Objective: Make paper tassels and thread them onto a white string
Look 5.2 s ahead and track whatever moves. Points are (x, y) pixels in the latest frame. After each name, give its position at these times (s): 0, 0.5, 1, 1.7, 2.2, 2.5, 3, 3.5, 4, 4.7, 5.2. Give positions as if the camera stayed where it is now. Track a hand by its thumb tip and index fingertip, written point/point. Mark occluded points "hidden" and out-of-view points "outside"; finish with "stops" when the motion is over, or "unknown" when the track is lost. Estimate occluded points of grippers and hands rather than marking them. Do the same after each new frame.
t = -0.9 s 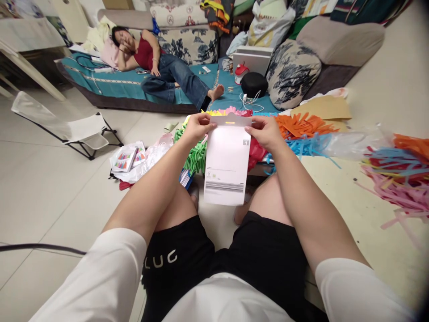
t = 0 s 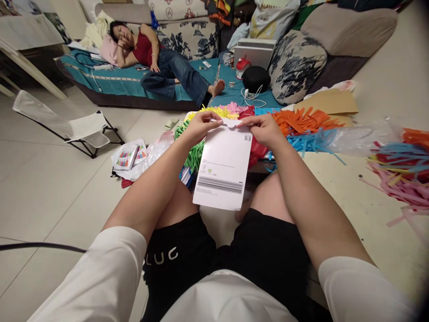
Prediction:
white flat cardboard package: (224, 165) (223, 155) (226, 158) (221, 149) (222, 155) (220, 157) (218, 156) (218, 159) (223, 158) (229, 156) (230, 157)
left hand: (223, 125)/(219, 122) (225, 125)/(222, 118) (229, 126)/(225, 121) (223, 119)/(228, 129) (224, 132)/(227, 133) (225, 126)/(226, 131) (225, 113)/(226, 127) (223, 116)/(223, 117) (221, 115)/(221, 114) (220, 123)/(225, 112) (222, 116)/(221, 114)
right hand: (240, 129)/(237, 127) (228, 131)/(233, 119) (229, 133)/(233, 124) (236, 123)/(239, 114) (233, 129)/(235, 122) (232, 129)/(232, 119) (233, 131)/(230, 118) (232, 133)/(228, 120) (235, 132)/(234, 118) (238, 119)/(239, 116) (239, 119)/(240, 115)

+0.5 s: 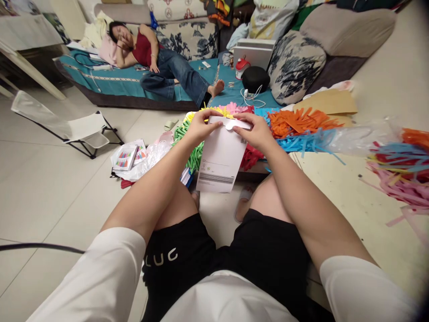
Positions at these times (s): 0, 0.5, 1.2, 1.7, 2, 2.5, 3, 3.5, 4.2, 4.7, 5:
left hand: (224, 125)/(221, 118) (228, 126)/(225, 121) (222, 119)/(228, 129) (223, 133)/(226, 133) (224, 126)/(225, 131) (224, 114)/(225, 127) (222, 117)/(223, 117) (221, 115)/(220, 114) (219, 123)/(224, 112) (221, 117)/(221, 114) (218, 120)/(222, 116)
right hand: (228, 131)/(232, 119) (229, 133)/(232, 124) (236, 123)/(239, 115) (233, 129)/(234, 122) (231, 130)/(231, 119) (232, 132)/(230, 119) (231, 133)/(227, 120) (235, 132)/(234, 118) (238, 119)/(238, 116) stops

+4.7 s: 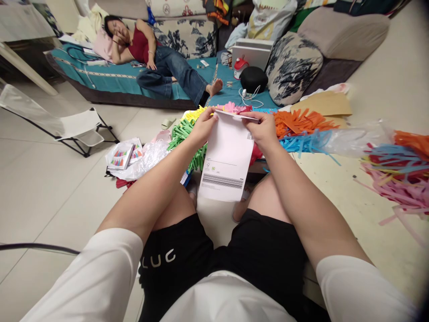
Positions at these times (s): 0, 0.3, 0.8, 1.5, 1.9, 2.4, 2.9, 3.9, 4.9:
white flat cardboard package: (228, 157) (225, 159) (223, 160) stops
left hand: (220, 116)/(220, 113) (217, 119)/(221, 116) (213, 122)/(217, 117) (223, 119)/(219, 114) (220, 120)/(218, 115) (223, 118)/(220, 114) (221, 119)/(219, 114) (227, 127)/(222, 119) (227, 124)/(219, 108)
right hand: (238, 118)/(238, 115) (235, 119)/(237, 115) (231, 125)/(232, 118) (235, 124)/(233, 115) (235, 124)/(234, 117) (232, 124)/(235, 118) (230, 124)/(233, 118) (230, 122)/(235, 115) (227, 124)/(229, 116)

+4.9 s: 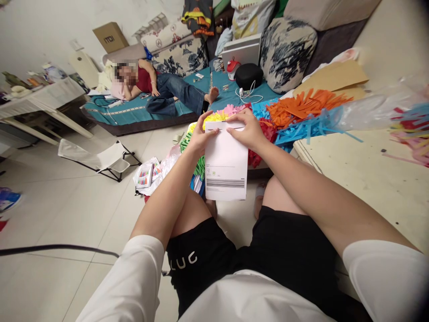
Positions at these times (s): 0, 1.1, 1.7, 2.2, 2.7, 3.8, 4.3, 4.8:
left hand: (222, 130)/(214, 117) (220, 125)/(214, 127) (229, 127)/(222, 131) (236, 133)/(223, 136) (225, 127)/(211, 125) (219, 124)/(214, 125) (223, 131)/(216, 133) unknown
right hand: (224, 129)/(225, 121) (225, 120)/(233, 126) (226, 131)/(225, 132) (228, 135)/(228, 137) (230, 130)/(227, 131) (231, 130)/(224, 127) (229, 130)/(229, 134) (234, 125)/(234, 118)

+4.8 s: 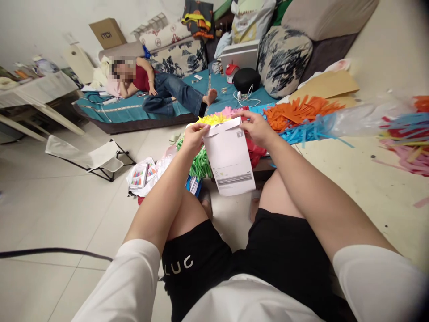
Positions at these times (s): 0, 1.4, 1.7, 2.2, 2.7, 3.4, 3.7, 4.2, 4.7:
white flat cardboard package: (229, 157) (230, 162) (231, 158) (231, 164) (234, 157) (234, 152) (236, 159) (237, 162) (232, 162)
right hand: (233, 127)/(233, 120) (232, 135)/(226, 132) (229, 130)/(229, 122) (227, 131)/(231, 131) (224, 129)/(232, 130) (226, 127)/(226, 132) (228, 137)/(229, 137) (229, 141)/(238, 143) (224, 136)/(231, 140)

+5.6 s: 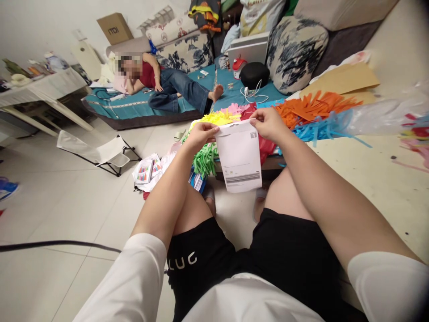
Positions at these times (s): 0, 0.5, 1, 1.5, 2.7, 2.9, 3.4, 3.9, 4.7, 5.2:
white flat cardboard package: (239, 157) (232, 146) (232, 147) (233, 152) (240, 157) (244, 161) (241, 164) (237, 173) (239, 176) (236, 181)
left hand: (225, 129)/(215, 131) (233, 119)/(220, 124) (227, 120)/(218, 120) (222, 117)/(216, 124) (228, 126)/(222, 127) (232, 129)/(224, 131) (234, 132)/(226, 135) (233, 143)/(228, 144) (225, 151)/(225, 151) (222, 156)/(227, 153)
right hand: (245, 123)/(250, 123) (248, 119)/(257, 119) (248, 118)/(256, 118) (250, 121)/(253, 121) (246, 123)/(249, 125) (245, 126)/(248, 127) (242, 132)/(244, 133) (233, 141)/(237, 143) (234, 145)/(237, 148) (232, 149)/(230, 151)

